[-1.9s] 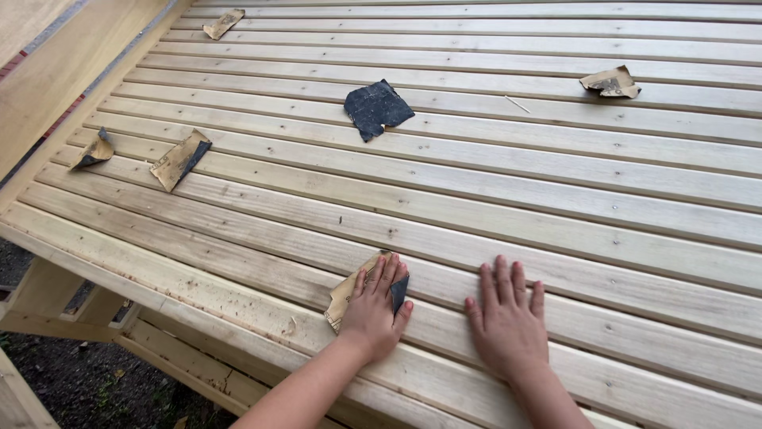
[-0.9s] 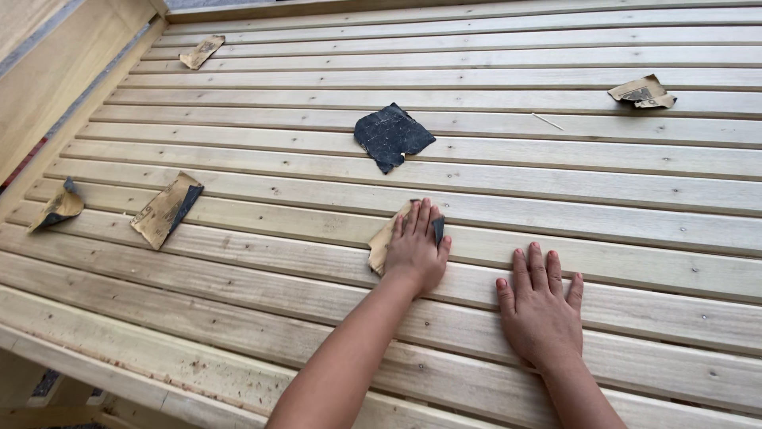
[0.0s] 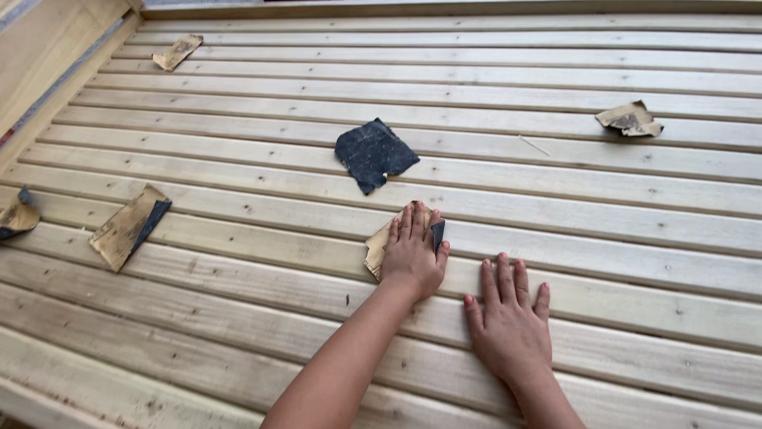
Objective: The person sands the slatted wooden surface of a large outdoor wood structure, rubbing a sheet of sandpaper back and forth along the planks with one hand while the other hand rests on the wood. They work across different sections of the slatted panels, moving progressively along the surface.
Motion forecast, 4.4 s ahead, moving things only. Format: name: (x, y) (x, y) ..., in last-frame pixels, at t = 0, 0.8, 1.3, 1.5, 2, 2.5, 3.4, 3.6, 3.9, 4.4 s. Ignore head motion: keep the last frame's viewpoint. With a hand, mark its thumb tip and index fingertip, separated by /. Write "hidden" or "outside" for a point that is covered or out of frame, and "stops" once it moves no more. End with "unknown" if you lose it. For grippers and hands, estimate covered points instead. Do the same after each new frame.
tan sandpaper sheet with folded dark corner: (402, 243) (404, 239) (408, 240) (404, 242) (401, 245) (404, 182) (405, 251) (402, 241) (394, 177) (390, 210)
left hand: (446, 242)/(433, 207) (447, 243)/(432, 208) (451, 249)/(436, 211) (446, 247)/(430, 209) (447, 253)/(434, 212) (447, 178)/(430, 150) (456, 259)/(444, 219) (450, 246)/(436, 209) (441, 170)/(422, 144) (433, 210)/(423, 179)
right hand: (468, 297)/(488, 257) (473, 250)/(495, 219) (470, 235)/(492, 206) (463, 229)/(483, 200) (461, 226)/(478, 197) (462, 226)/(477, 197) (462, 224)/(477, 195) (460, 227)/(474, 199) stops

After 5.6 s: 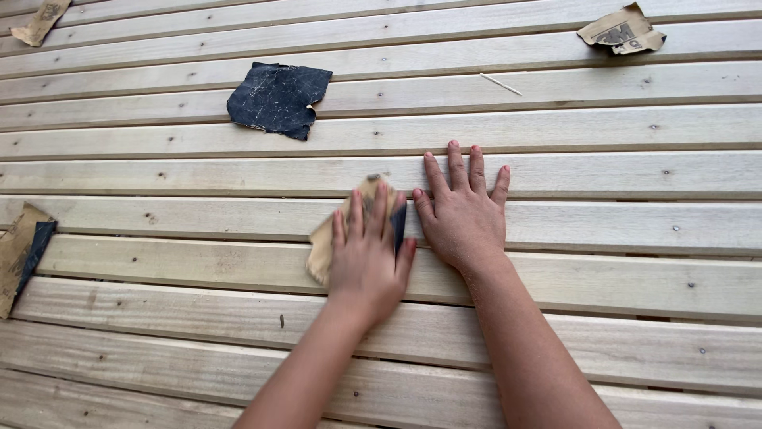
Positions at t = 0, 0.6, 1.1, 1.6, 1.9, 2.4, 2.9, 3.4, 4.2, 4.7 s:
tan sandpaper sheet with folded dark corner: (355, 232) (355, 138) (313, 200) (312, 243) (305, 150) (321, 245) (335, 126) (337, 274) (345, 260) (352, 300)
left hand: (410, 230)/(397, 185) (405, 128)/(390, 93) (359, 195)/(345, 157) (363, 249)/(351, 204) (350, 142)/(339, 109) (375, 252)/(366, 205) (385, 115)/(369, 83) (391, 283)/(377, 234) (395, 263)/(380, 219) (406, 310)/(392, 260)
right hand: (415, 192)/(428, 155) (418, 188)/(429, 152) (407, 198)/(416, 158) (409, 195)/(418, 156) (409, 197)/(417, 158) (407, 196)/(418, 158) (411, 192)/(419, 154) (411, 182)/(422, 146) (416, 271)/(431, 221) (417, 261)/(433, 213)

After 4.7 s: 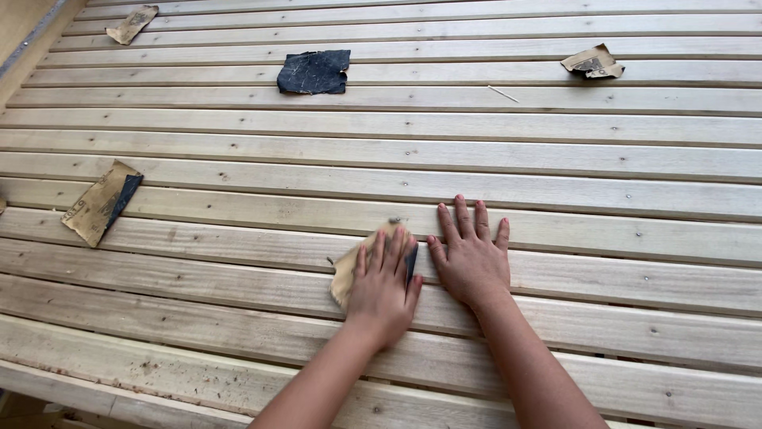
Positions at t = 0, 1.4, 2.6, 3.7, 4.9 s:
tan sandpaper sheet with folded dark corner: (373, 267) (377, 184) (353, 273) (363, 170) (337, 289)
left hand: (418, 277)/(408, 236) (420, 178)/(405, 147) (398, 277)/(388, 236) (404, 168)/(394, 139) (383, 296)/(376, 252)

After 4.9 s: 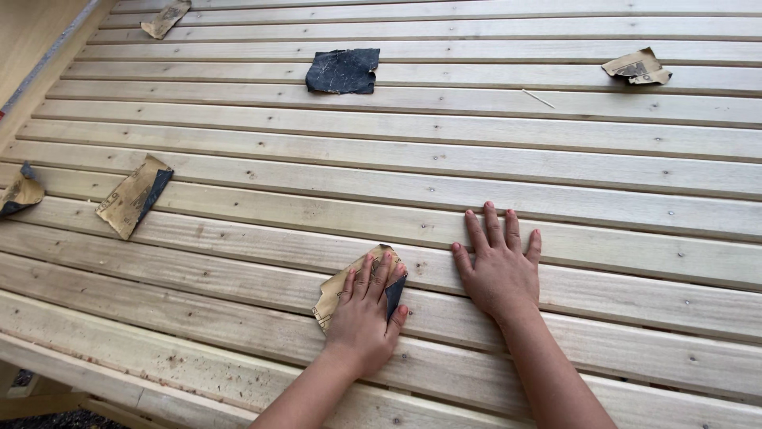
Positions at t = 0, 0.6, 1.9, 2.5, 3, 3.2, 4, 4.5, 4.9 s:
tan sandpaper sheet with folded dark corner: (358, 292) (377, 240) (395, 181) (372, 284) (392, 264) (399, 274) (420, 315) (439, 333) (423, 318)
left hand: (405, 301)/(399, 256) (419, 252)/(413, 214) (439, 178)/(430, 148) (418, 299)/(410, 254) (419, 297)/(433, 282) (377, 313)/(377, 280) (349, 302)/(345, 258) (369, 276)/(359, 236) (359, 267)/(345, 230)

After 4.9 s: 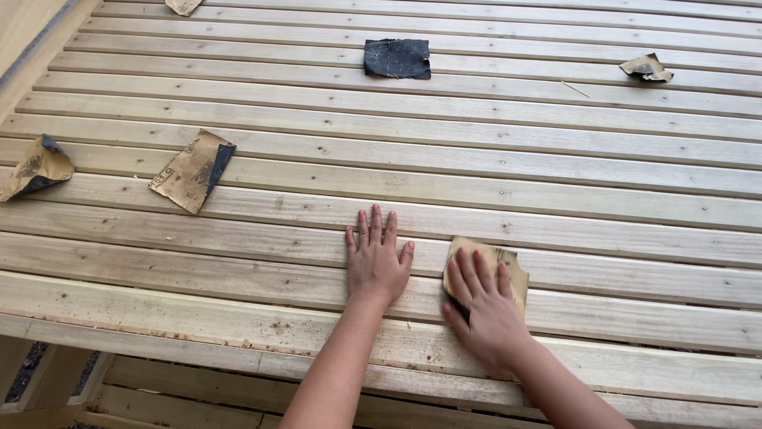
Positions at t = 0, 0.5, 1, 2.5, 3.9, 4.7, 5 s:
tan sandpaper sheet with folded dark corner: (485, 280) (471, 245) (473, 244) (494, 237) (454, 271) (513, 227) (480, 271)
right hand: (440, 300)/(451, 250) (422, 262)/(435, 218) (417, 245)/(440, 205) (439, 239)/(466, 202) (407, 291)/(429, 246) (463, 230)/(491, 199) (432, 291)/(456, 250)

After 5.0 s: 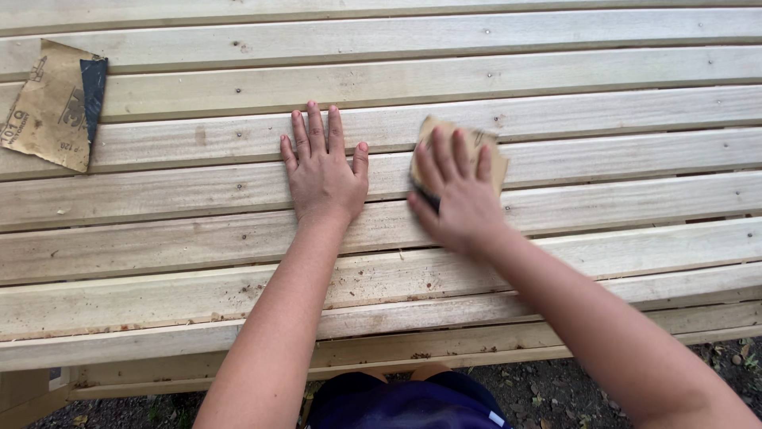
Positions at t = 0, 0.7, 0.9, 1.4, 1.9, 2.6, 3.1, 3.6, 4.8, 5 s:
tan sandpaper sheet with folded dark corner: (458, 163) (478, 88) (469, 139) (490, 77) (476, 91) (470, 75) (475, 141) (476, 199) (471, 143) (472, 182)
right hand: (409, 195)/(428, 143) (422, 110)/(446, 64) (413, 171)/(433, 115) (430, 95)/(453, 48) (422, 118)/(435, 70) (412, 100)/(433, 47) (419, 173)/(437, 114) (422, 232)/(430, 172) (416, 174)/(433, 118) (419, 216)/(431, 156)

